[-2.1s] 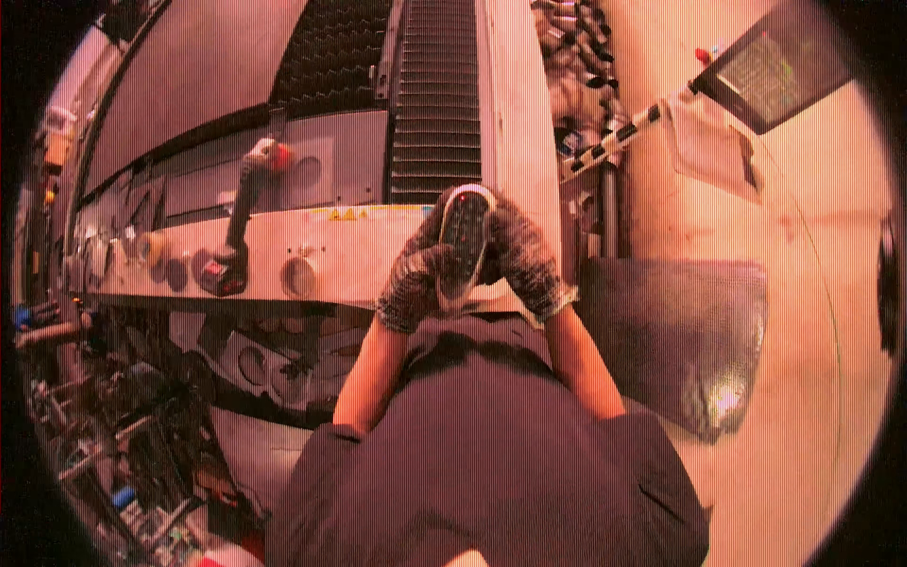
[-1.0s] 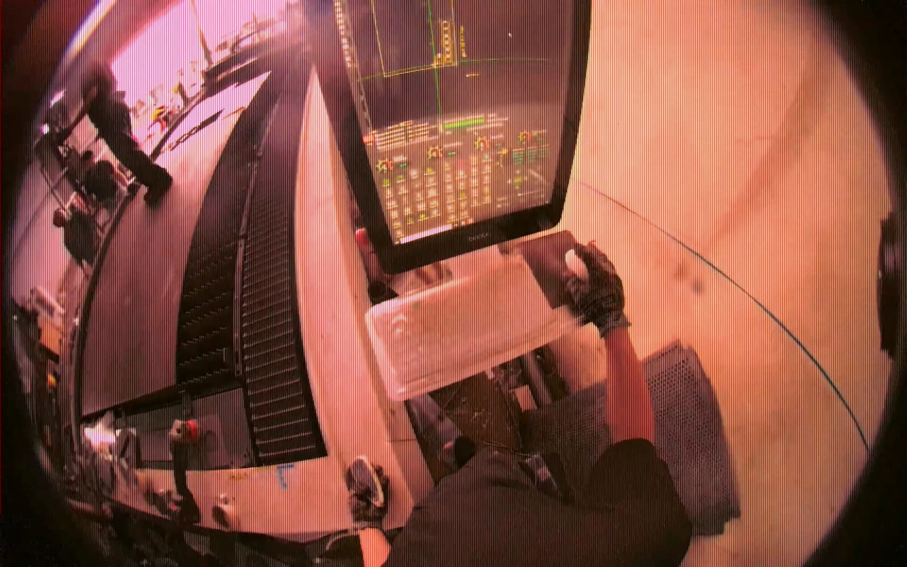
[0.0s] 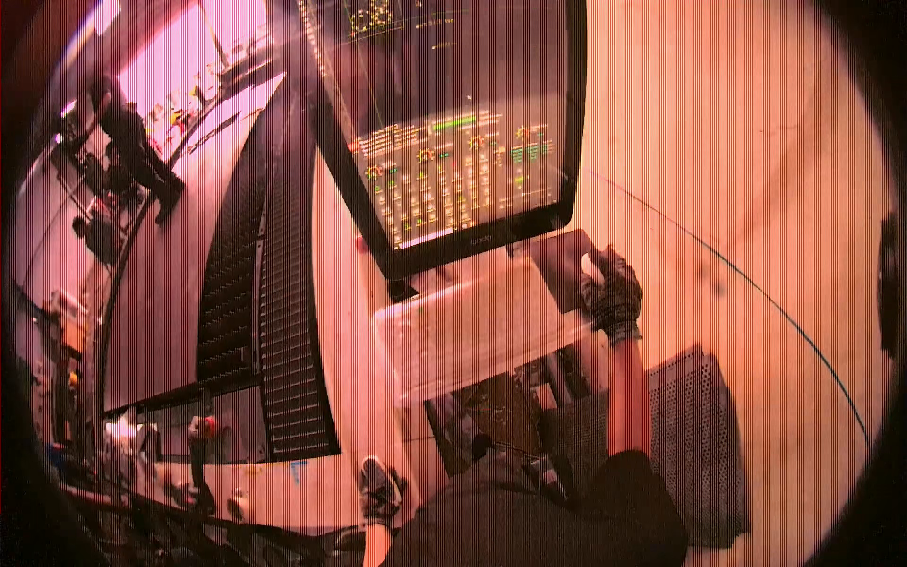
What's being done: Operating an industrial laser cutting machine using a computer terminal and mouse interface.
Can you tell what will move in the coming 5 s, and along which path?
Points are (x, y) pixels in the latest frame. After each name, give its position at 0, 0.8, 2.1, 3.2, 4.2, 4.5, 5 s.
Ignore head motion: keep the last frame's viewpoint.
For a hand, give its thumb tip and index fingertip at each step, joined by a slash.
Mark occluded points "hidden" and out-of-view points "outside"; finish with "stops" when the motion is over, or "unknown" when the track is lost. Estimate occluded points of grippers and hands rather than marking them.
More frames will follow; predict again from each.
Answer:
left hand: (371, 472)/(379, 463) (396, 477)/(387, 463) (401, 478)/(384, 463) (393, 483)/(377, 464) (374, 468)/(381, 459) stops
right hand: (586, 278)/(596, 255) (583, 278)/(588, 258) (583, 278)/(587, 258) (537, 302)/(544, 272) (586, 276)/(596, 257) stops

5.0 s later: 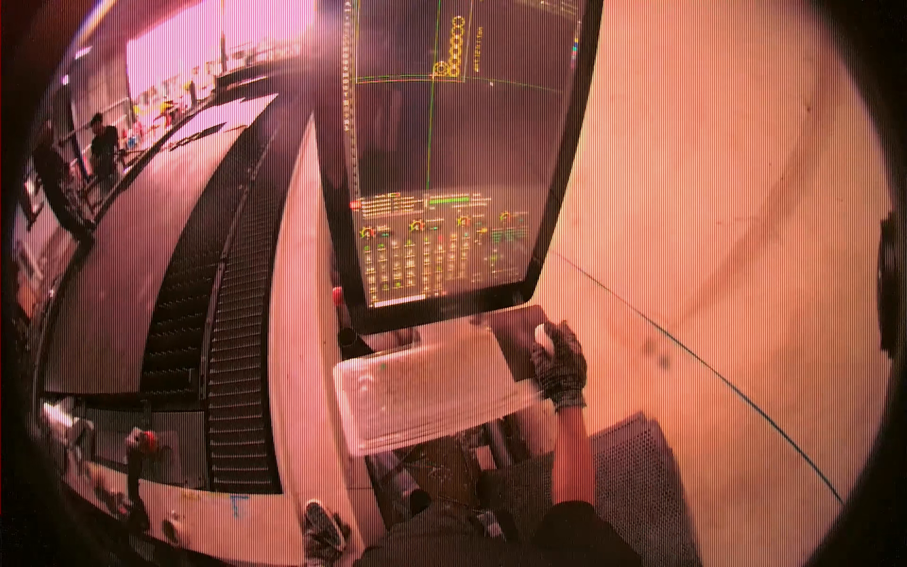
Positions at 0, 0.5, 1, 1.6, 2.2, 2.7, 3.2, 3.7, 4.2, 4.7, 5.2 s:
black and white handheld remote control: (323, 524) (323, 525) (322, 525) (322, 526) (322, 525) (321, 524) (321, 525) (285, 461) (274, 463) (285, 463) (269, 448)
left hand: (318, 506)/(324, 498) (316, 510)/(322, 501) (314, 506)/(320, 498) (314, 505)/(320, 496) (314, 507)/(319, 498) (313, 509)/(319, 499) (312, 516)/(317, 505) (280, 473)/(263, 447) (268, 474)/(251, 435) (277, 467)/(269, 439) (268, 456)/(256, 423)

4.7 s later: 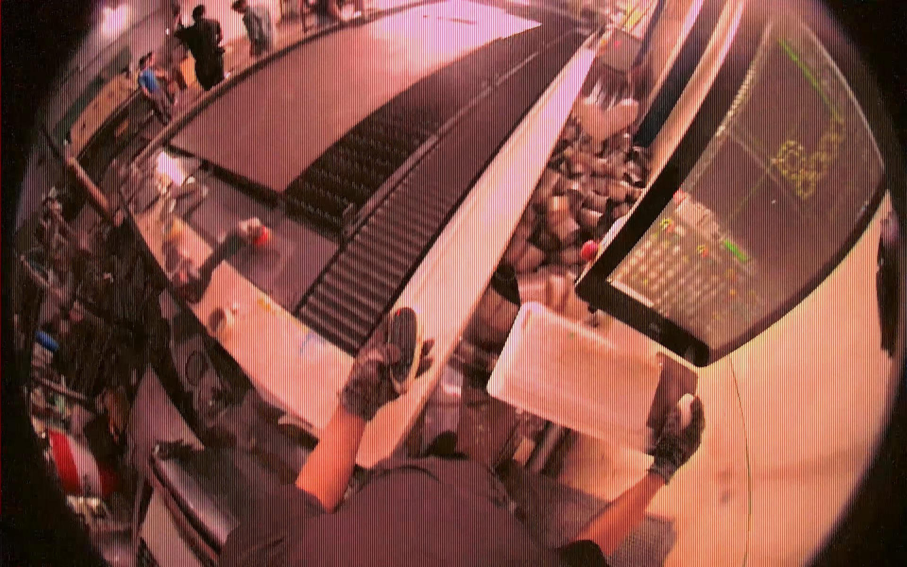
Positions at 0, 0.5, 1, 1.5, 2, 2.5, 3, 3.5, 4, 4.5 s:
black and white handheld remote control: (402, 347) (405, 328) (404, 332) (371, 384) (363, 394) (368, 402) stops
left hand: (396, 348)/(402, 315) (403, 336)/(407, 296) (395, 332)/(401, 304) (377, 377)/(378, 368) (376, 388)/(372, 384) (377, 390)/(376, 388) stops

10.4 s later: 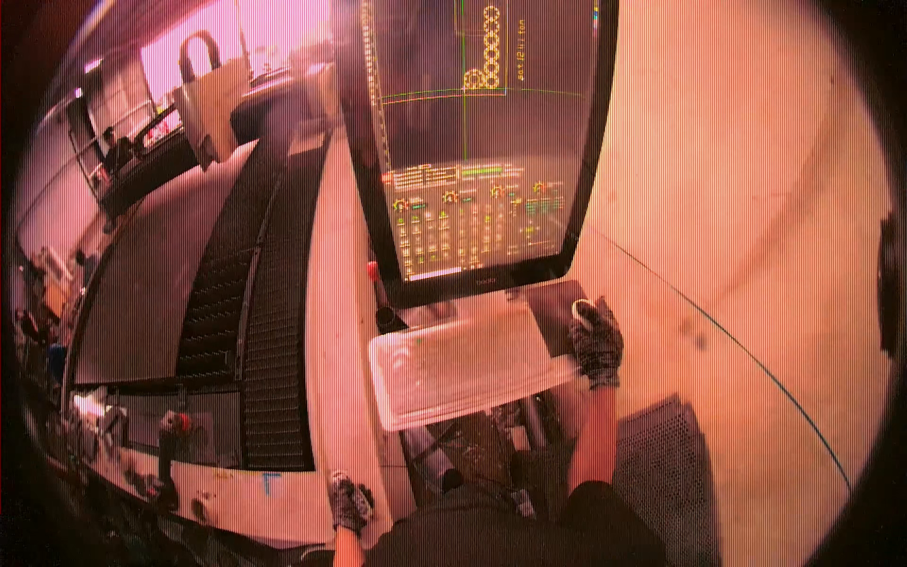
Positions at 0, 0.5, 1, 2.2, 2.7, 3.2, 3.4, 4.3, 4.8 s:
black and white handheld remote control: (349, 496) (348, 499) (348, 496) (349, 497) (364, 500) stops
white computer mouse: (584, 313) (585, 315) (584, 315) (585, 312) (582, 312) (581, 312) (581, 312) (583, 312) (593, 297)
left hand: (340, 480)/(353, 484) (341, 480)/(355, 485) (342, 480)/(353, 484) (347, 480)/(357, 484) (364, 484)/(372, 489) (375, 487)/(374, 494) (369, 484)/(377, 492) (369, 483)/(379, 492) (372, 475)/(380, 489)
right hand: (575, 324)/(581, 308) (575, 325)/(582, 309) (576, 326)/(582, 308) (573, 324)/(584, 305) (573, 326)/(582, 307) (574, 326)/(581, 307) (574, 326)/(581, 308) (579, 322)/(586, 302) (602, 294)/(592, 283)

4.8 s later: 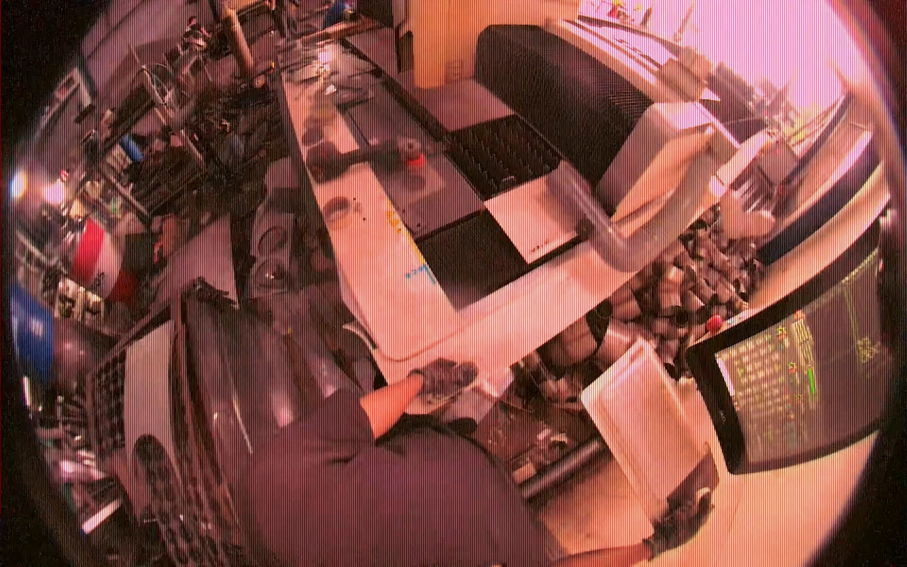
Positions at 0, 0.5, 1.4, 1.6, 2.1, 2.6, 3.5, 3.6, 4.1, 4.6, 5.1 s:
left hand: (479, 374)/(461, 382) (463, 368)/(455, 382) (459, 364)/(451, 374) stops
right hand: (705, 508)/(710, 494) (682, 504)/(699, 501) stops

